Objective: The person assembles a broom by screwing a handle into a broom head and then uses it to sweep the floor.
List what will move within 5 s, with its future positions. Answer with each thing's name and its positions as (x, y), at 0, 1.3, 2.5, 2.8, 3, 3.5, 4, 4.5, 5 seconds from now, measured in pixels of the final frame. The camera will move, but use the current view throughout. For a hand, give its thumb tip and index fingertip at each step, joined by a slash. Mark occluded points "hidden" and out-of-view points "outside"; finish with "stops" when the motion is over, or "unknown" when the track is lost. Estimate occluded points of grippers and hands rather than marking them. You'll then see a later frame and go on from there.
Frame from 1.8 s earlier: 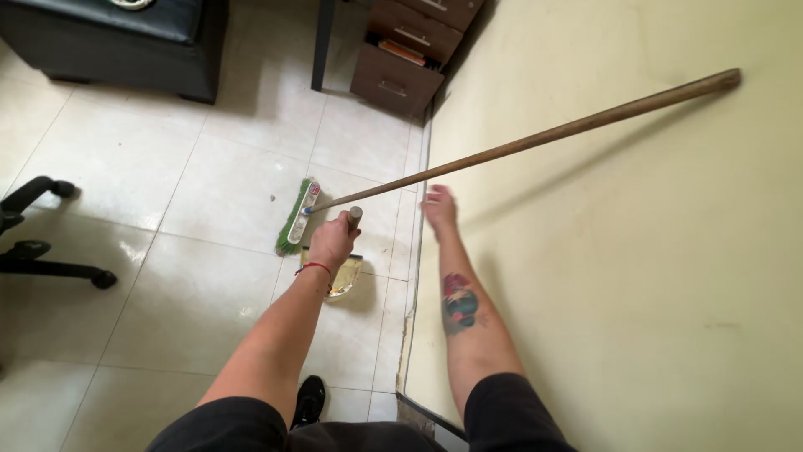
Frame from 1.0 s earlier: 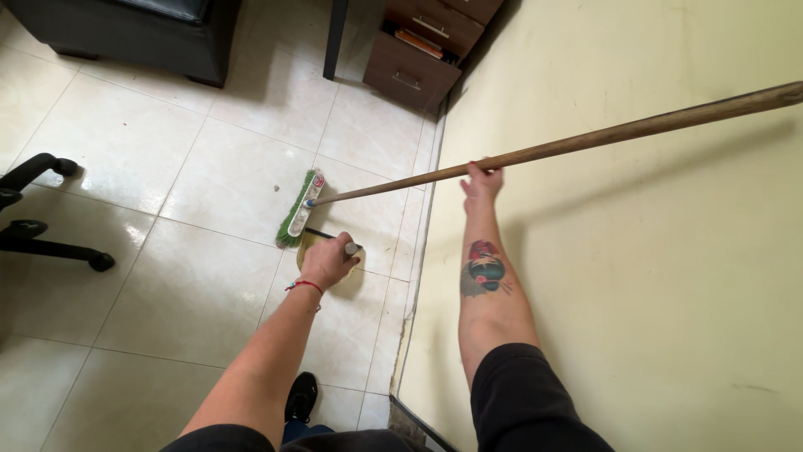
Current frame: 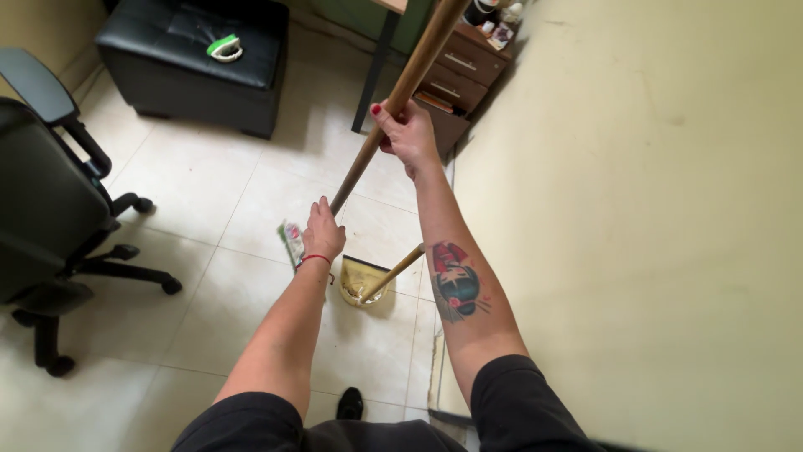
green-bristled broom with wooden handle: (294, 242) (221, 209) outside outside outside (356, 10) (370, 15) (382, 9) (388, 20)
left hand: (342, 228)/(321, 196) (332, 189)/(331, 189) (301, 1)/(300, 5) (347, 63)/(341, 48) (359, 100)/(352, 87) (353, 127)/(343, 117) outside outside outside
right hand: (373, 103)/(381, 114) (352, 191)/(358, 183) (336, 218)/(336, 200) (342, 25)/(331, 19) outside (321, 36)/(333, 49) (344, 30)/(348, 48) (357, 33)/(358, 52) (367, 36)/(365, 51)

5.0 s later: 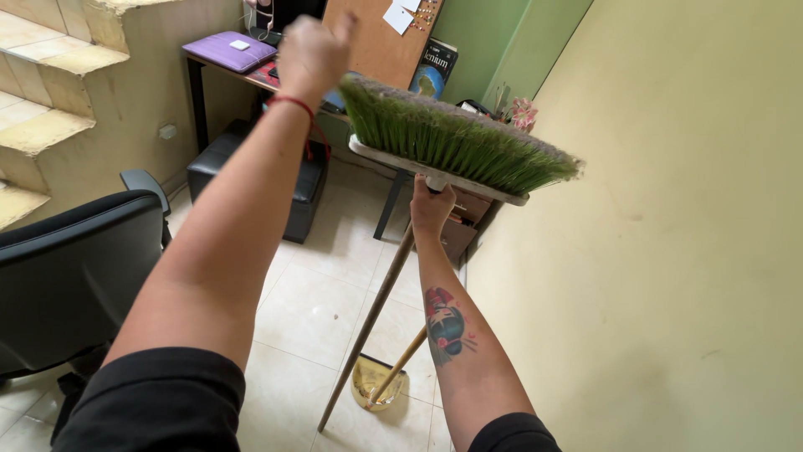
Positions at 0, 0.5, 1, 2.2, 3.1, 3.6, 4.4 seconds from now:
green-bristled broom with wooden handle: (440, 163) (440, 164) (432, 168) (430, 172) (393, 157) (407, 165) (401, 159)
left hand: (350, 13)/(318, 38) (397, 61)/(377, 79) (464, 112)/(438, 105) (449, 99)/(410, 119) (538, 144)/(494, 110) (558, 130)/(537, 137) (568, 56)/(538, 90)
right hand: (421, 171)/(420, 181) (420, 172)/(419, 187) (410, 172)/(409, 186) (410, 173)/(407, 186) (398, 178)/(402, 188) (393, 181)/(401, 188) (398, 180)/(390, 201)

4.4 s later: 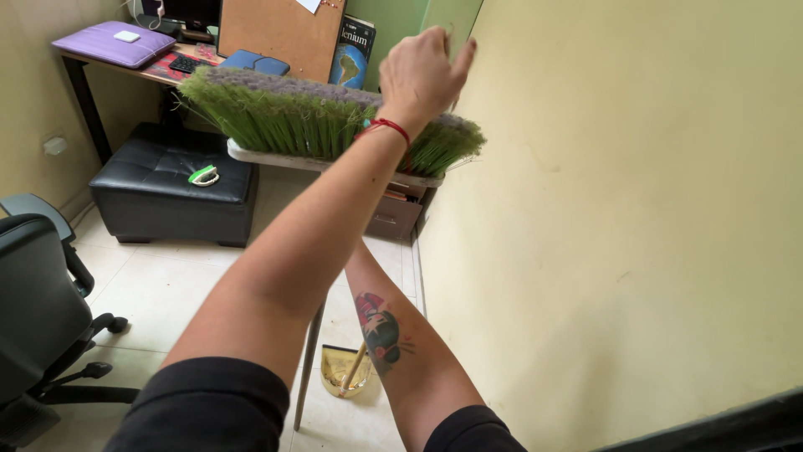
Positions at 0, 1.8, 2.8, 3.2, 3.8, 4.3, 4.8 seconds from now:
green-bristled broom with wooden handle: (324, 153) (401, 155) (379, 156) (384, 159) (371, 158) (360, 157) (329, 151)
left hand: (470, 26)/(447, 64) (383, 70)/(345, 57) (298, 32)/(274, 51) (325, 34)/(298, 37) (378, 38)/(360, 49) (402, 29)/(385, 71) (456, 79)/(422, 84)
right hand: (324, 176)/(320, 199) (382, 165)/(378, 177) (362, 166)/(360, 174) (366, 166)/(364, 177) (351, 167)/(349, 183) (342, 168)/(343, 183) (324, 173)/(333, 175)

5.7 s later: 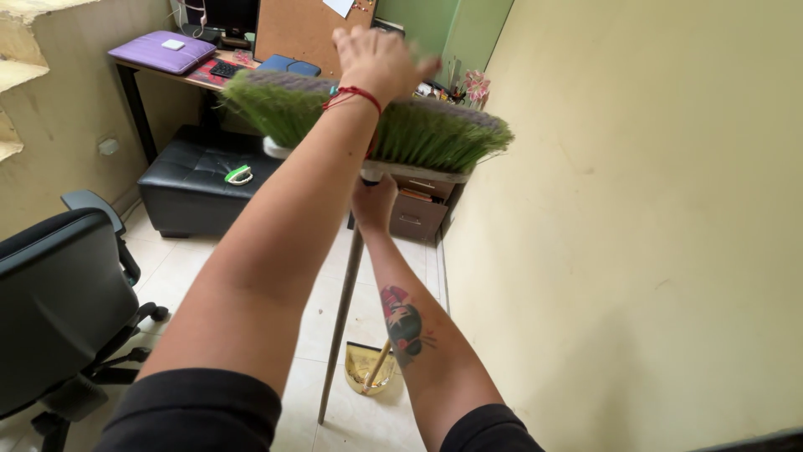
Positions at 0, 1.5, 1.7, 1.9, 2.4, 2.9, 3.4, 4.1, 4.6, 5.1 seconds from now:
green-bristled broom with wooden handle: (376, 157) (435, 165) (435, 164) (427, 161) (423, 159) (425, 159) (421, 158) (412, 159) (406, 154) (398, 94)
left hand: (433, 49)/(398, 63) (301, 11)/(304, 46) (300, 6)/(295, 47) (327, 47)/(322, 86) (258, 49)/(280, 88) (292, 120)/(304, 141) (353, 161)/(362, 178) (349, 173)/(352, 180) (379, 214)/(380, 214) (386, 181)/(382, 182)
right hand: (355, 167)/(354, 181) (418, 173)/(415, 180) (417, 173)/(415, 179) (410, 171)/(409, 175) (404, 169)/(401, 177) (406, 169)/(404, 176) (402, 169)/(402, 171) (392, 168)/(391, 174) (379, 168)/(390, 175) (382, 191)/(376, 194)

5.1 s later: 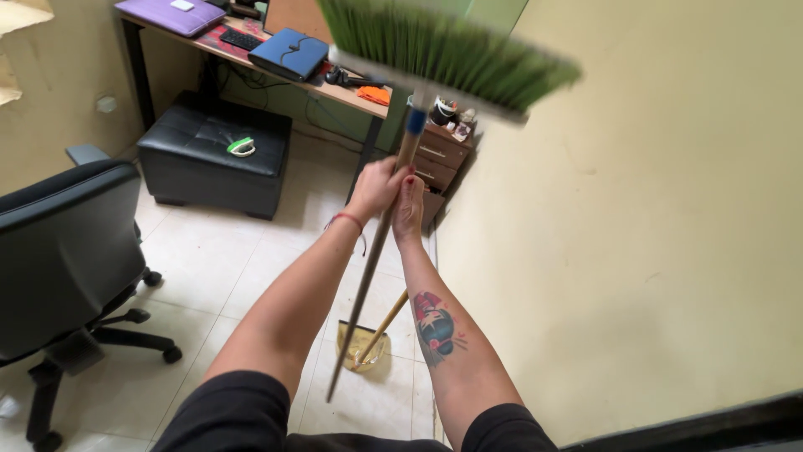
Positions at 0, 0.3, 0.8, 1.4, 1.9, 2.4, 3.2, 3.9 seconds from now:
green-bristled broom with wooden handle: (429, 82) (405, 7) (317, 112) (301, 249) (279, 254) (321, 261) (381, 268) (383, 271)
small clump of lint and hair: hidden hidden hidden hidden hidden hidden (431, 214) (453, 211)
left hand: (410, 167)/(403, 168) (415, 111)/(409, 122) (364, 162)/(365, 179) (368, 211)/(375, 221) (372, 189)/(379, 199) (402, 183)/(404, 191) (426, 216)/(431, 216) (448, 211)/(449, 212)
right hand: (404, 176)/(396, 180) (399, 166)/(398, 169) (370, 191)/(382, 204) (384, 230)/(387, 219) (405, 181)/(404, 183) (420, 168)/(422, 170) (476, 215)/(478, 215) (452, 212)/(454, 193)

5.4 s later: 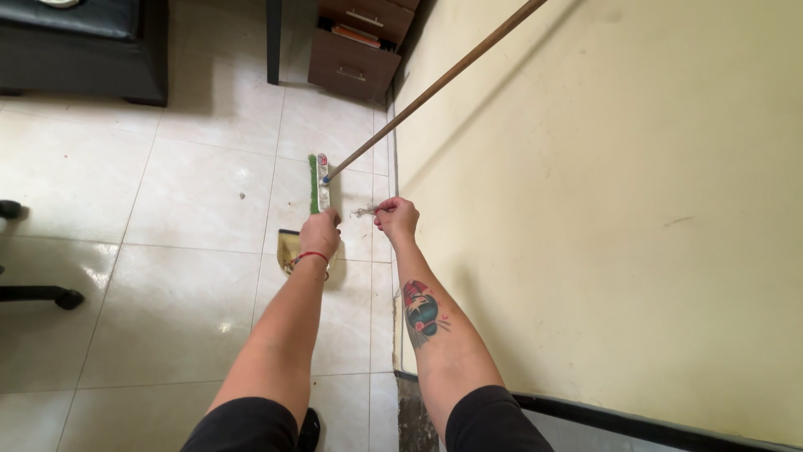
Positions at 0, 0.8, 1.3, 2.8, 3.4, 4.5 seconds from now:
yellow long-handled dustpan: (294, 251) (325, 257) (334, 241) (300, 168) (176, 154) (47, 16)
left hand: (337, 230)/(336, 221) (388, 42)/outside outside (404, 58)/(396, 7) outside outside
right hand: (379, 211)/(379, 209) (364, 206)/(365, 199) (343, 227)/(332, 190) (343, 141)/(346, 121) (178, 90)/(167, 58) outside

